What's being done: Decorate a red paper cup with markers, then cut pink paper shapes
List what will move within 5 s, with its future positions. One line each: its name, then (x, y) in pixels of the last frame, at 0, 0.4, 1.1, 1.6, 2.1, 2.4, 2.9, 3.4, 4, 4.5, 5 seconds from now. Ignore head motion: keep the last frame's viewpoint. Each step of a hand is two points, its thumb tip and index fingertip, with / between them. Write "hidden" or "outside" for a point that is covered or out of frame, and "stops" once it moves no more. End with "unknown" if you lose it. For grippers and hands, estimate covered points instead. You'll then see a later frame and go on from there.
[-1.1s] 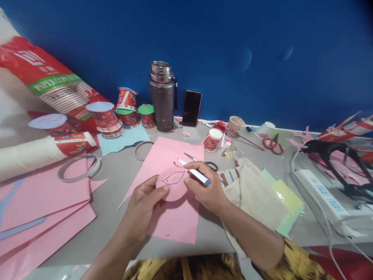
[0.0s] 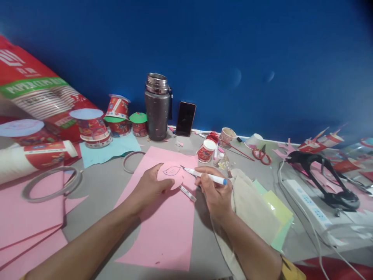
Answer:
pink paper circle with a bird drawing: (171, 175) (172, 176) (174, 176) (176, 179) (181, 182) (182, 179) (177, 171) (174, 167) (181, 177) (183, 181) (183, 184)
white marker with a blue end: (206, 176) (199, 181) (210, 163) (210, 167) (206, 174) (206, 173) (197, 166) (191, 167) hidden hidden hidden
left hand: (174, 182)/(175, 173) (176, 183)/(175, 175) (177, 183)/(173, 169) (182, 186)/(177, 173) (187, 191)/(185, 178) (190, 187)/(186, 175) (183, 177)/(171, 180) (178, 175)/(168, 178) (187, 184)/(183, 177) (191, 197)/(189, 176) (185, 193)/(185, 179)
right hand: (200, 174)/(194, 172) (194, 180)/(191, 181) (209, 160)/(201, 162) (207, 165)/(205, 165) (196, 177)/(195, 169) (196, 179)/(196, 169) (191, 183)/(189, 171) (190, 185)/(188, 182) (190, 185)/(190, 174) (194, 183)/(193, 185) (194, 183)/(192, 184)

